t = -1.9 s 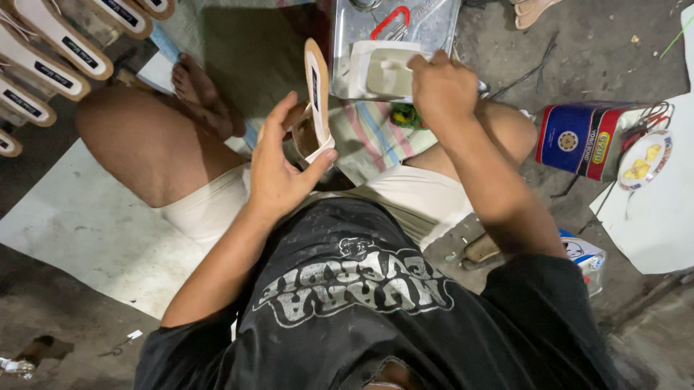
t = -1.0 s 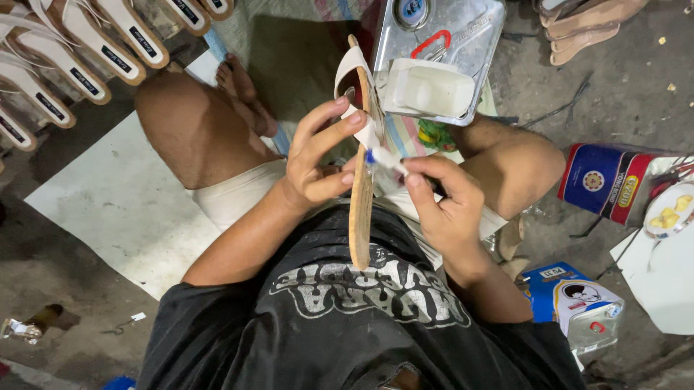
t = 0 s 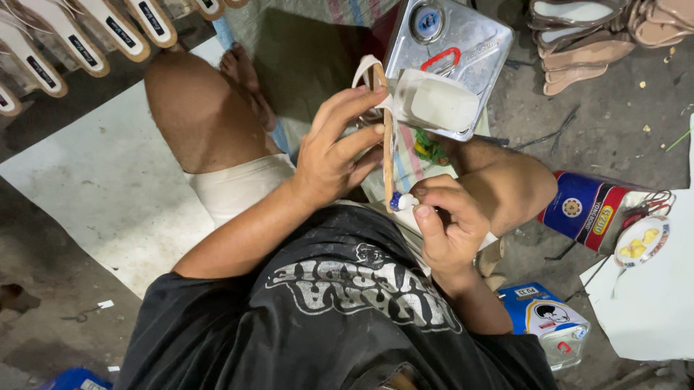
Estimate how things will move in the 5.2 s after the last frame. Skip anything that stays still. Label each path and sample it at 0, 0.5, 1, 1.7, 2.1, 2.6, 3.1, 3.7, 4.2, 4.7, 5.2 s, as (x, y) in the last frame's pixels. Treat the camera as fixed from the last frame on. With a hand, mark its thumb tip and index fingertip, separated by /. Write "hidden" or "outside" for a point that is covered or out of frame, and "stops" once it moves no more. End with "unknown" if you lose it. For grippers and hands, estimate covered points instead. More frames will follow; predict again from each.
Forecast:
white and blue toothbrush: (421, 204) (479, 121) (468, 136) (428, 181) (416, 195) (417, 179) (472, 113) (471, 150) (426, 174) (418, 187) (483, 143)
tan sandal with white straps: (386, 135) (396, 158) (399, 163) (408, 147) (394, 126) (396, 127) (357, 129) (379, 113) (396, 120) (404, 129) (352, 106)
left hand: (390, 150)/(379, 123) (385, 203)/(406, 155) (386, 203)/(414, 153) (375, 182)/(400, 123) (359, 163)/(381, 103) (363, 159)/(381, 104) (330, 109)/(359, 110) (359, 155)/(367, 155) (377, 171)/(385, 170) (376, 166)/(390, 162) (383, 170)/(390, 160)
right hand: (419, 205)/(424, 198) (479, 140)/(489, 128) (471, 145)/(481, 133) (437, 180)/(447, 176) (428, 189)/(433, 184) (425, 181)/(432, 173) (465, 107)/(466, 101) (471, 155)/(472, 143) (428, 174)/(433, 166) (424, 187)/(430, 178) (464, 156)/(458, 130)

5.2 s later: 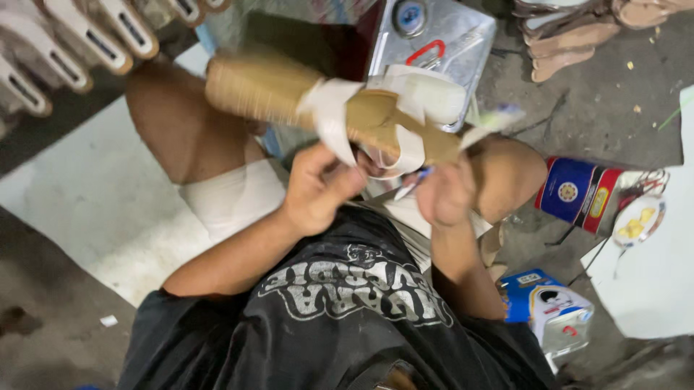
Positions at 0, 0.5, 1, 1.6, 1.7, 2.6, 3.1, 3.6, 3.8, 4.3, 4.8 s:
white and blue toothbrush: (464, 143) (510, 93) (497, 57) (544, 13) (550, 11) (539, 4) (524, 30) (407, 114) (394, 140) (446, 151) (450, 105)
tan sandal with white straps: (336, 108) (386, 114) (389, 99) outside outside outside outside stops
tan sandal with white straps: outside outside outside outside outside outside outside (358, 60) (339, 120) (329, 147) (310, 134)
left hand: (366, 173)/(373, 163) (387, 211)/(379, 177) (373, 154)/(374, 49) outside outside outside outside (361, 148)/(355, 125) (244, 110)/(277, 74) (319, 155)/(304, 107) (339, 169)/(295, 109)
right hand: (447, 156)/(440, 131) (464, 115)/(462, 78) (458, 82)/(460, 73) (510, 19)/(521, 19) (515, 18)/(525, 18) (504, 10)/(514, 11) (491, 24)/(505, 30) (364, 123)/(382, 127) (363, 173)/(378, 169) (442, 155)/(459, 142) (447, 114)/(447, 105)

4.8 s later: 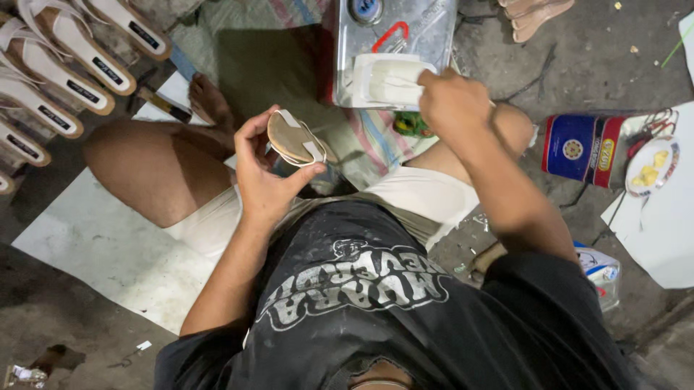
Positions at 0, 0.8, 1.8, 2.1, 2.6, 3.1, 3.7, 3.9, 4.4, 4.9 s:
white and blue toothbrush: (425, 82) (379, 162) (383, 177) (386, 181) (391, 168) (400, 153) (384, 159) (383, 166) (380, 169) (374, 142)
tan sandal with white straps: (295, 139) (334, 139) (356, 163) (360, 165) (371, 180) (358, 177) (358, 178) (357, 175) stops
left hand: (321, 167)/(268, 117) (357, 187)/(332, 162) (360, 208)/(330, 157) (363, 225)/(330, 149) (360, 239)/(339, 145) (327, 208)/(341, 137) (303, 173)/(324, 104) (298, 164)/(316, 99) (298, 164)/(309, 98) (293, 155)/(317, 97)
right hand: (424, 92)/(422, 83) (384, 168)/(387, 157) (386, 179)/(390, 167) (392, 180)/(395, 167) (396, 170)/(401, 159) (406, 149)/(414, 139) (392, 158)/(394, 149) (390, 162)/(393, 154) (388, 166)/(391, 160) (382, 136)/(382, 131)

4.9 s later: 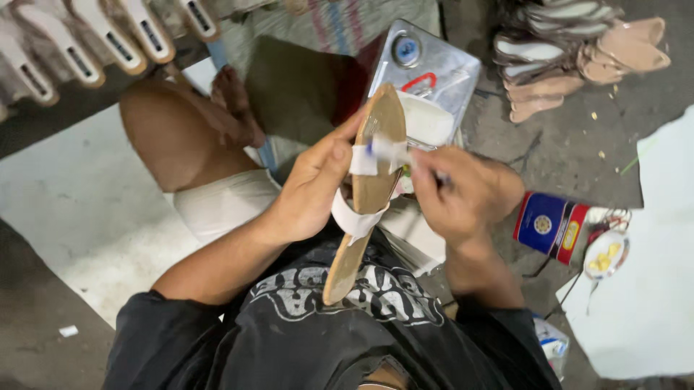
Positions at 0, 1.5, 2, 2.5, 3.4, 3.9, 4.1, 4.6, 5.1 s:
white and blue toothbrush: (410, 159) (447, 138) (405, 185) (409, 185) (400, 198) (401, 194) (400, 200) (428, 257) (496, 168)
tan sandal with white straps: (369, 190) (334, 161) (372, 174) (376, 172) (352, 144) (349, 146) (349, 145) (353, 139) (392, 143)
left hand: (344, 148)/(370, 108) (323, 152)/(340, 148) (355, 168)/(378, 164) (362, 173)/(381, 172) (348, 165)/(361, 157) (349, 165)/(358, 160) (344, 160)/(356, 149) (330, 134)/(346, 120) (377, 163)/(381, 135)
right hand: (418, 156)/(421, 151) (442, 141)/(443, 134) (411, 190)/(412, 177) (413, 188)/(416, 179) (407, 205)/(408, 193) (410, 200)/(412, 189) (404, 203)/(406, 194) (401, 230)/(417, 220) (446, 171)/(458, 166)

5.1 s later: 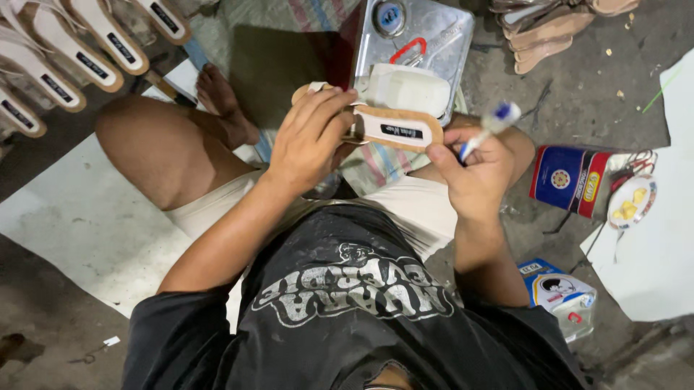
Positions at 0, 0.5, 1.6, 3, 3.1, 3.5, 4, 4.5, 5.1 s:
white and blue toothbrush: (486, 132) (429, 100) (379, 197) (418, 127) (412, 130) (400, 156) (393, 173) (395, 146) (389, 151)
tan sandal with white straps: (369, 121) (325, 116) (343, 141) (373, 159) (369, 160) (359, 156) (353, 149) (346, 127) (340, 127)
left hand: (356, 144)/(352, 115) (345, 161)/(316, 118) (349, 156)/(334, 151) (349, 201)/(369, 147) (347, 199)/(367, 143) (334, 189)/(356, 133) (325, 180)/(347, 121) (321, 166)/(346, 167) (314, 152)/(339, 162)
right hand: (432, 143)/(445, 135) (425, 99)/(423, 90) (383, 201)/(384, 191) (417, 137)/(425, 123) (413, 140)/(422, 126) (405, 157)/(412, 146) (397, 173)/(403, 163) (404, 153)/(409, 144) (398, 158)/(401, 150)

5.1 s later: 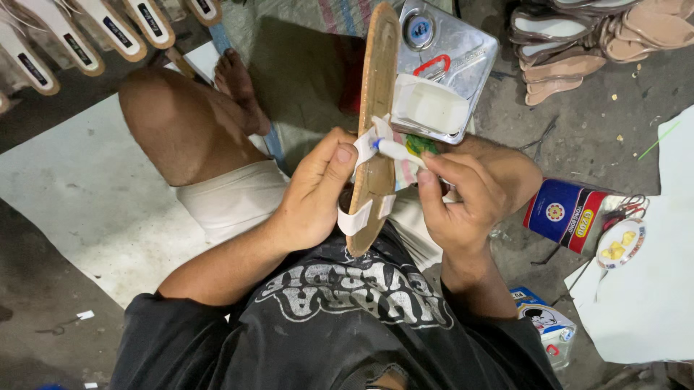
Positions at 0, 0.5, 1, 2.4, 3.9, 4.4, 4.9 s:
white and blue toothbrush: (416, 160) (415, 183) (401, 199) (465, 104) (564, 55) (580, 47) (548, 42)
tan sandal with white straps: (375, 130) (377, 128) (372, 132) (339, 145) outside outside outside
tan sandal with white straps: (204, 10) (204, 10) (204, 10) (204, 10) (204, 10) (204, 10) outside
left hand: (348, 151)/(368, 164) (350, 154)/(368, 166) (353, 151)/(362, 157) (379, 193)/(376, 117) outside outside outside
right hand: (423, 168)/(430, 160) (419, 181)/(425, 171) (410, 193)/(414, 186) (439, 148)/(426, 112) (528, 59)/(543, 58) (537, 50)/(552, 49) (506, 43)/(525, 45)

